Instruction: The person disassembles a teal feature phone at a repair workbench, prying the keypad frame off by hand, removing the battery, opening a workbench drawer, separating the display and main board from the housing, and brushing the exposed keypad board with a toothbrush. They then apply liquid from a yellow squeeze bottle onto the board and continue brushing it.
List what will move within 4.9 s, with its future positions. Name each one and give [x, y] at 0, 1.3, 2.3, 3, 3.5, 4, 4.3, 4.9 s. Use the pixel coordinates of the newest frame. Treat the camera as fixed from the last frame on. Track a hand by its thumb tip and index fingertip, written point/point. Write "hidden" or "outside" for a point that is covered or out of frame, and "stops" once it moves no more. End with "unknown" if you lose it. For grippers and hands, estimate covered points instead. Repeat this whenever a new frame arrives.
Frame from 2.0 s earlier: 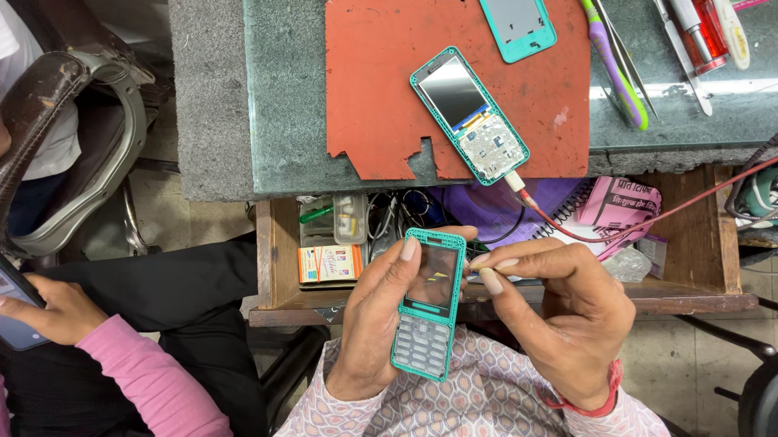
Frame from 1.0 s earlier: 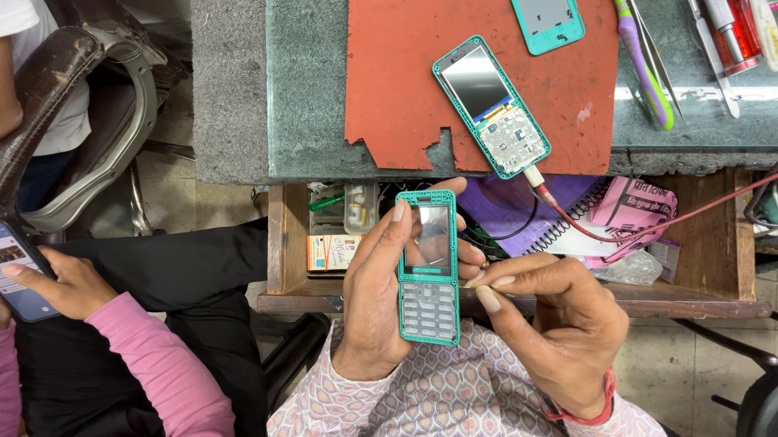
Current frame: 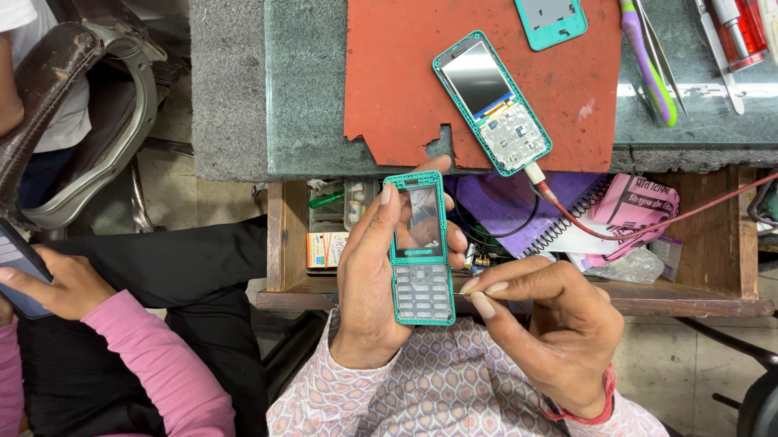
teal keypad front frame: [419, 249] [400, 231] [423, 264] [416, 259] [422, 256] [421, 251] [427, 246] [416, 238]
green and purple toothbrush: [643, 52] [643, 52] outside [544, 257] [529, 277] [551, 268] [457, 355] [580, 266]
thin metal needle: [459, 294] [474, 283] [589, 73] stops
left hand: [381, 189]/[437, 164] [356, 173]/[396, 132] [409, 235]/[418, 180] [399, 231]/[415, 174] [408, 221]/[427, 173] [408, 219]/[427, 171] [412, 213]/[429, 162] [427, 259]/[416, 168]
right hand: [481, 302]/[501, 290] [502, 289]/[518, 278] [701, 46]/[712, 34] [551, 275]/[546, 236] [538, 291]/[528, 259] [555, 287]/[552, 253] [486, 367]/[459, 329] [582, 285]/[587, 246]

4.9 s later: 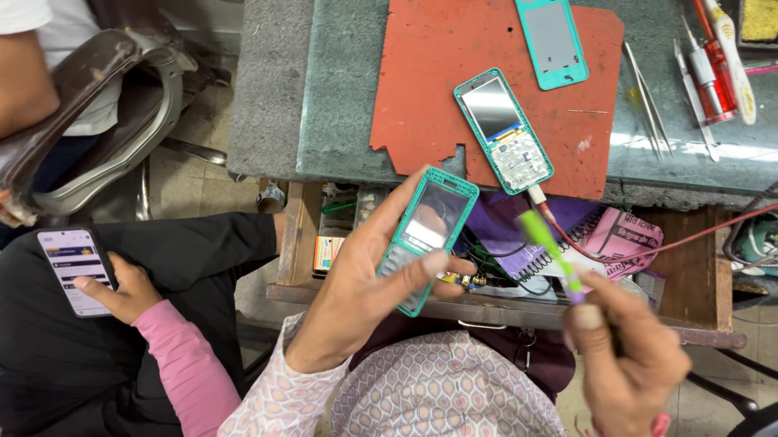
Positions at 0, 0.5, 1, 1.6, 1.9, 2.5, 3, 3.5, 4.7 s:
teal keypad front frame: [425, 240] [436, 263] [459, 288] [430, 256] [448, 271] [448, 279] [469, 286] [472, 285] [414, 331]
green and purple toothbrush: [571, 285] [565, 282] [540, 283] [572, 300] [543, 296] [543, 305] [547, 287] [518, 297] [550, 311]
left hand: [436, 258]/[429, 180] [441, 300]/[445, 198] [444, 312]/[455, 263] [414, 252]/[420, 224] [433, 265]/[445, 239] [437, 270]/[453, 239] [469, 285]/[475, 272] [468, 279]/[477, 262] [429, 304]/[453, 298]
right hand: [573, 303]/[578, 268] [574, 298]/[576, 259] [555, 300]/[547, 264] [585, 319]/[579, 282] [558, 313]/[547, 276] [559, 321]/[546, 281] [559, 301]/[553, 262] [526, 314]/[521, 277] [577, 327]/[549, 290]

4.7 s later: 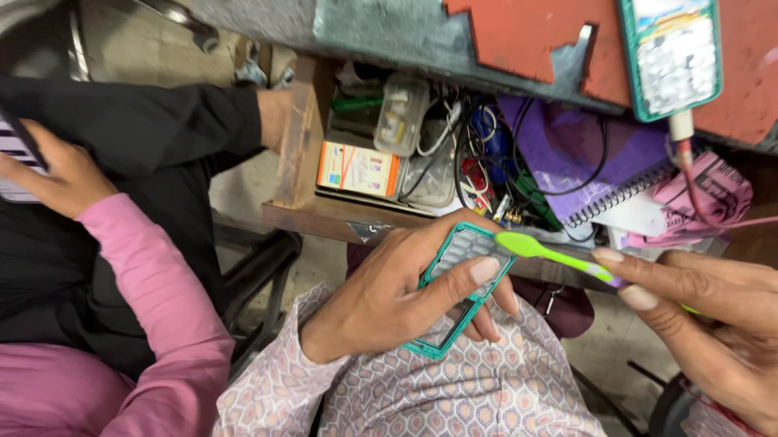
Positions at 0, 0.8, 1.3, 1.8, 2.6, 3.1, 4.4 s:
teal keypad front frame: [457, 291] [447, 312] [443, 306] [449, 315] [441, 314] [447, 316] [458, 302]
green and purple toothbrush: [605, 274] [594, 286] [632, 295] [541, 278] [551, 286] [580, 292] [684, 311]
left hand: [487, 266]/[506, 255] [468, 281]/[486, 284] [457, 276]/[485, 273] [471, 293]/[493, 284] [461, 285]/[489, 278] [466, 285]/[495, 277] [477, 275]/[502, 266]
right hand: [630, 295]/[607, 250] [630, 325]/[599, 280] [658, 330]/[634, 284] [597, 325]/[561, 273] [618, 333]/[578, 277] [621, 339]/[580, 289] [697, 343]/[674, 301]

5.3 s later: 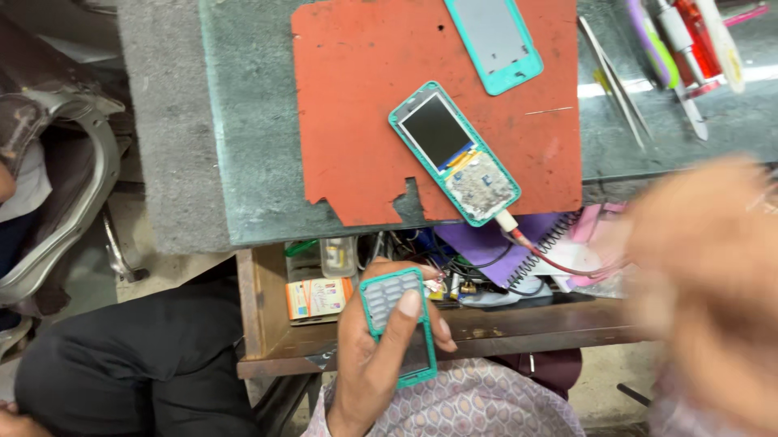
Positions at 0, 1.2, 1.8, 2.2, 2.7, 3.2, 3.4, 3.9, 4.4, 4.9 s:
teal keypad front frame: [399, 328] [462, 94] [495, 72] [333, 42] [339, 57] stops
teal phone housing: [455, 153] [455, 153] [455, 153] [455, 153] [455, 153] [453, 167] [450, 170] [474, 80] [422, 72] [420, 73]
phone display and main board: [456, 157] [456, 157] [456, 157] [456, 157] [456, 157] [453, 169] [449, 172] [476, 82] [427, 77] [423, 78]
red charging cable: [577, 272] [577, 272] [577, 272] [577, 272] [577, 272] [577, 272] [577, 272] [728, 219] [682, 193] [683, 198]
left hand: [409, 293]/[431, 274] [388, 95]/[351, 66] [459, 111]/[462, 82] [310, 50]/[295, 6] [334, 67]/[328, 43] [369, 94]/[363, 37] [372, 91]/[367, 39] [374, 84]/[351, 35] [433, 115]/[430, 82] [437, 110]/[425, 82]
right hand: [633, 272]/[603, 250] [739, 120]/[701, 85] [502, 117]/[511, 45] [559, 69]/[547, 41] [469, 224]/[510, 145] [447, 216]/[491, 159] [446, 213]/[492, 158] [503, 128]/[520, 60] [494, 165]/[505, 142] [482, 170]/[496, 138]

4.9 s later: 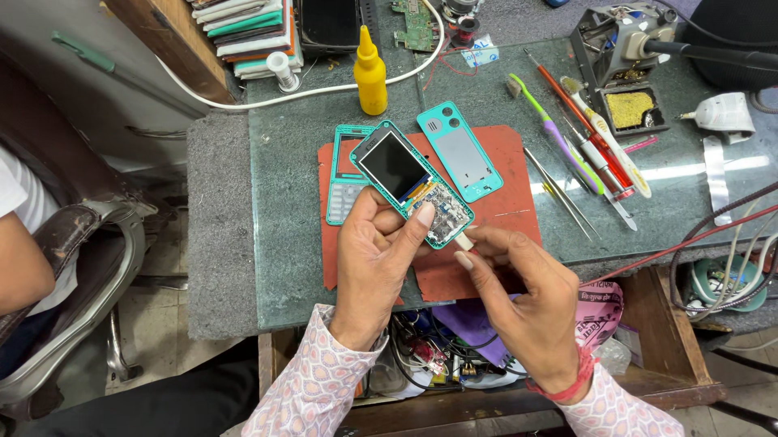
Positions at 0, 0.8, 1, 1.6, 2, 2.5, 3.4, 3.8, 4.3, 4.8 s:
teal phone housing: [412, 185] [421, 186] [426, 189] [399, 206] [424, 221] [423, 223] [395, 207] [419, 190] [467, 178] [471, 191]
phone display and main board: [415, 188] [423, 192] [427, 194] hidden hidden hidden hidden [417, 194] [466, 186] [468, 199]
red phone battery: hidden hidden hidden [401, 218] [422, 238] [470, 220] [512, 126] stops
red charging cable: [614, 272] [557, 349] stops
left hand: [427, 210]/[417, 189] [431, 214]/[425, 184] [432, 217]/[428, 178] [367, 195]/[431, 176] [395, 210]/[449, 239] [391, 210]/[459, 203] [354, 188]/[435, 174] [415, 208]/[405, 152] [435, 223]/[443, 187] [430, 220]/[441, 200]
right hand: [467, 255]/[475, 230] [567, 234]/[574, 205] [526, 226]/[526, 195] [424, 255]/[424, 195] [420, 266]/[445, 199] [494, 213]/[508, 179] [513, 177]/[511, 164] [444, 249]/[443, 223] [466, 230]/[462, 205] [457, 242]/[456, 208]

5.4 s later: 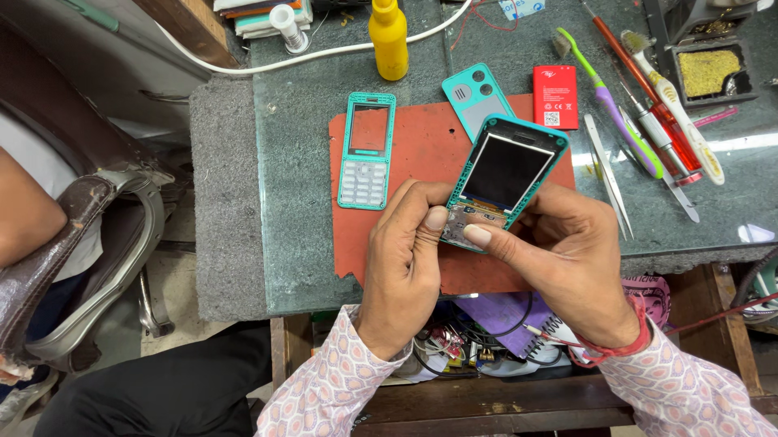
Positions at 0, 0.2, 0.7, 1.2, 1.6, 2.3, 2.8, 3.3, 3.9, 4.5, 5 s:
teal phone housing: [501, 182] [500, 187] [475, 169] [469, 172] [469, 173] [461, 157] [515, 179] [503, 175] [470, 178] [466, 199] [463, 200]
phone display and main board: [495, 192] [494, 197] [472, 178] [469, 182] [472, 183] [464, 166] [483, 213] [501, 231] [492, 217] [485, 229] [477, 234]
yellow squeeze bottle: [389, 38] [389, 38] [389, 38] [389, 38] [389, 38] [389, 38] [389, 38] [389, 38] [389, 38] [389, 40] outside
left hand: [439, 205]/[453, 201] [437, 207]/[452, 203] [428, 196]/[450, 199] [453, 209]/[454, 213] [446, 213]/[456, 218] [457, 215]/[456, 181] [454, 210]/[464, 181] [456, 205]/[459, 178] [455, 219]/[443, 160] [410, 28]/outside outside
right hand: [478, 238]/[479, 199] [477, 240]/[476, 203] [489, 232]/[489, 199] [501, 226]/[495, 195] [511, 223]/[496, 196] [501, 213]/[534, 131] [511, 221]/[519, 148] [515, 217]/[533, 160] [508, 214]/[500, 168] [507, 222]/[496, 189] [520, 217]/[504, 179]

